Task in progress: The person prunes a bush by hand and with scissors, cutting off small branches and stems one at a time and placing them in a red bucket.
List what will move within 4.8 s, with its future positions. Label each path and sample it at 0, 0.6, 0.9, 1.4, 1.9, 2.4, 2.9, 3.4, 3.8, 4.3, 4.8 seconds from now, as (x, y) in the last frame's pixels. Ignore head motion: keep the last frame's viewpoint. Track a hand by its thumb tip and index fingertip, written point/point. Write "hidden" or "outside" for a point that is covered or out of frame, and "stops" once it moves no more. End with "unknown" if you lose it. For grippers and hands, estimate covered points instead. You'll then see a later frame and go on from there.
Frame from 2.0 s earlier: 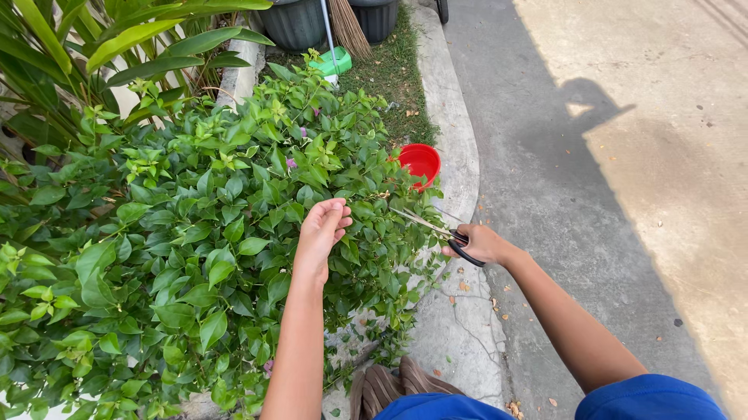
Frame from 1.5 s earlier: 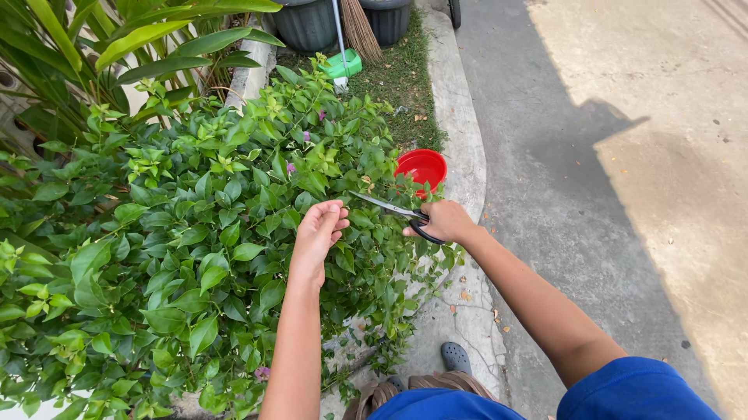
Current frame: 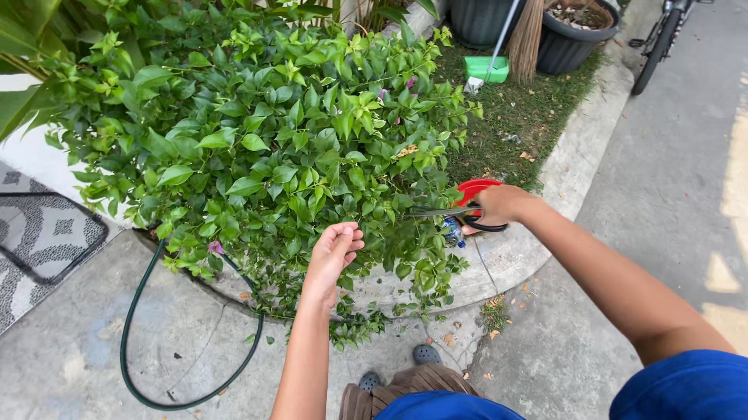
black-handled scissors: (458, 212) (415, 240) (455, 190) (418, 165) (405, 209) (374, 214) (371, 236) (376, 254) (331, 258) (362, 278) (324, 265)
left hand: (350, 230)/(356, 227) (338, 255)/(339, 247) (328, 268)/(327, 261) (357, 277)/(345, 273) (373, 284)/(356, 283) (376, 312)/(361, 313) (376, 309)/(360, 312) (371, 322)/(358, 327) (374, 340)/(360, 346) (370, 359)/(355, 365) (386, 391)/(372, 396)
right hand: (462, 233)/(474, 214) (418, 253)/(442, 238) (466, 198)/(473, 195) (419, 173)/(440, 170) (413, 217)/(428, 210) (369, 222)/(388, 219) (365, 240)/(387, 244) (375, 260)/(392, 260) (316, 267)/(338, 266) (349, 284)/(373, 287) (299, 266)/(328, 275)

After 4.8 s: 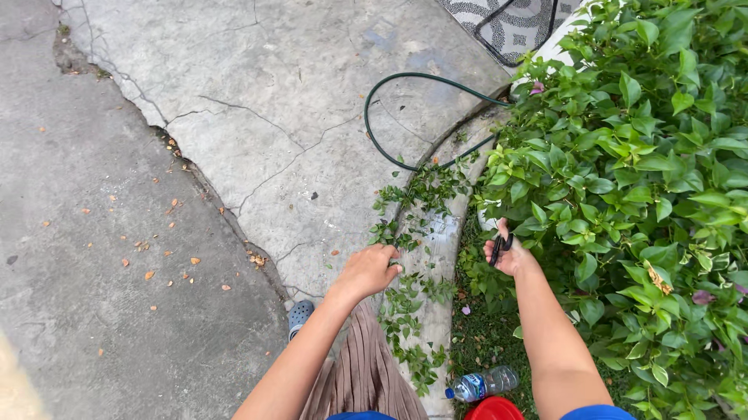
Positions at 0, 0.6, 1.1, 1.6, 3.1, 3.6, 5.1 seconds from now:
black-handled scissors: (499, 241) (530, 355) (592, 379) (566, 381) (561, 339) (527, 350) (484, 253)
leafy sprig with purple flowers: outside outside outside (636, 354) (436, 272) (429, 275) (388, 259)
left hand: (399, 268)/(395, 256) (465, 291)/(463, 276) (508, 353)/(519, 330) (502, 337)/(502, 311) (442, 290)/(435, 273) (438, 281)/(433, 268) (380, 250)/(381, 244)
right hand: (503, 217)/(486, 244) (521, 365)/(525, 376) (589, 387)/(598, 417) (559, 394)/(574, 408) (551, 342)/(568, 371) (514, 356)/(527, 372) (484, 243)/(476, 257)

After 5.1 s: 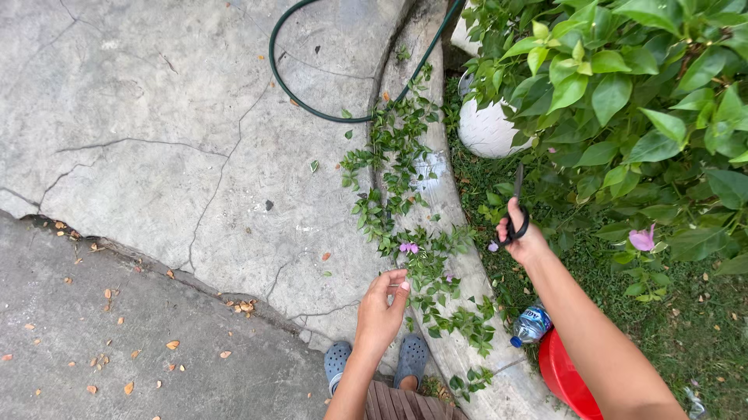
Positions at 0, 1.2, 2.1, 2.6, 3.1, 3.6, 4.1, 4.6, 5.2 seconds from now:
black-handled scissors: (515, 210) (575, 267) (516, 310) (552, 346) (594, 388) outside (580, 276) (571, 337) (669, 311)
left hand: (406, 286)/(402, 273) (433, 289)/(431, 278) (515, 268)/(511, 255) unknown
right hand: (512, 198)/(507, 216) (563, 254)/(566, 276) (517, 330)/(525, 325) unknown

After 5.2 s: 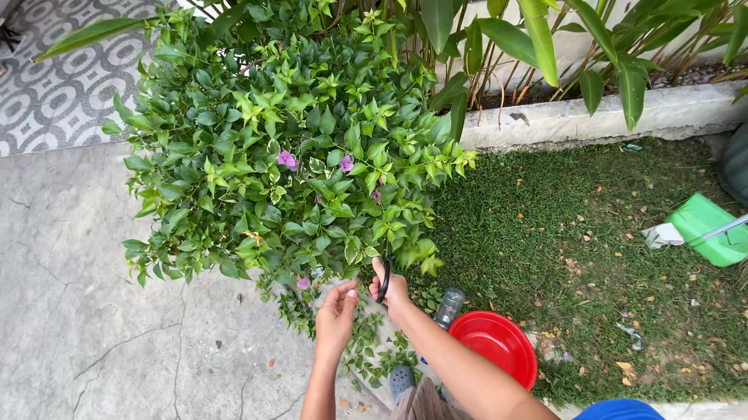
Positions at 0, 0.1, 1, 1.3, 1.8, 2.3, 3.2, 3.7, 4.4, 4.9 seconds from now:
black-handled scissors: (385, 271) (387, 280) (397, 272) (406, 257) (418, 275) (396, 186) (405, 189) (422, 199) (411, 176) (429, 226)
left hand: (354, 294)/(354, 285) (348, 289)/(349, 280) (353, 237)/(353, 230) (383, 208)/(379, 194) (415, 166)/(406, 167) (370, 139)/(362, 132) (337, 152)/(316, 140) (345, 157)/(338, 145) (347, 211)/(348, 229) (354, 226)/(352, 242)
right hand: (375, 260)/(375, 281) (377, 269)/(377, 291) (391, 257)/(386, 276) (401, 240)/(400, 261) (421, 270)/(414, 296) (386, 205)/(416, 191) (408, 182)/(395, 215) (411, 188)/(418, 213) (399, 167)/(412, 190) (422, 215)/(422, 245)

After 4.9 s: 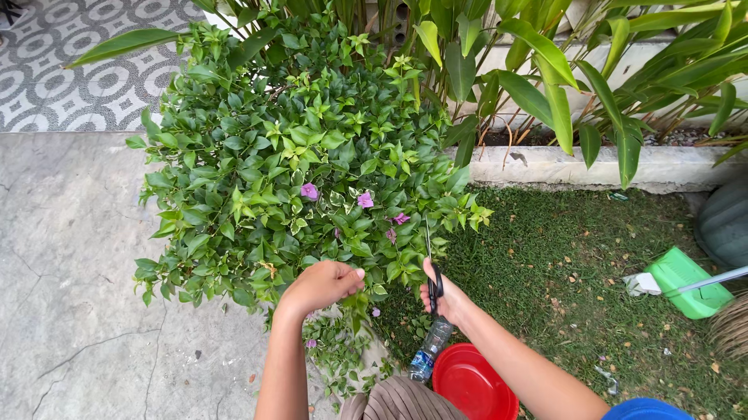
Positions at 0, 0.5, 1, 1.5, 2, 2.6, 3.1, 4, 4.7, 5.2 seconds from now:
black-handled scissors: (432, 271) (435, 218) (427, 220) (436, 222) (438, 214) (436, 207) (437, 194) (463, 184) (429, 180) (435, 177)
left hand: (365, 273)/(359, 286) (361, 277)/(354, 263) (367, 250)/(365, 238) (362, 256)/(360, 246) (367, 262)/(363, 249) (364, 272)/(361, 258) (365, 273)/(362, 260) (360, 274)/(358, 260) (367, 268)/(366, 255) (367, 219)/(370, 209)
right hand: (428, 260)/(424, 288) (425, 207)/(426, 227) (436, 201)/(412, 227) (435, 204)/(425, 225) (429, 199)/(430, 211) (428, 206)/(431, 221) (426, 192)/(441, 213) (451, 182)/(449, 198) (443, 164)/(416, 194) (434, 157)/(424, 170)

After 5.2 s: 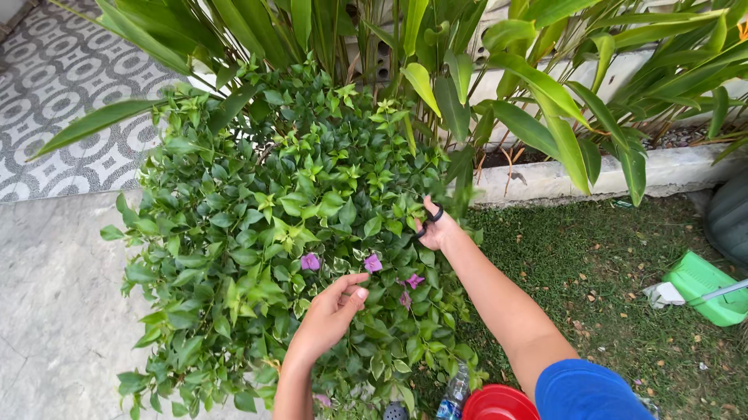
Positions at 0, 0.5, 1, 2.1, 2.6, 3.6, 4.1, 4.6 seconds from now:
black-handled scissors: (429, 213) (434, 192) (436, 164) (481, 167) (506, 258) (435, 365) (454, 382) (432, 405)
left hand: (364, 294)/(366, 277) (355, 244)/(357, 231) (340, 238)/(344, 226) (323, 229)/(318, 208) (385, 281)/(385, 259) (381, 351)/(380, 347) (385, 379)/(373, 372) (308, 356)/(292, 356)
right hand: (426, 194)/(417, 206) (424, 186)/(436, 210) (424, 164)/(439, 183) (470, 163)/(480, 184) (496, 267)/(509, 277) (436, 347)/(425, 373) (458, 381)/(448, 409) (431, 417)/outside

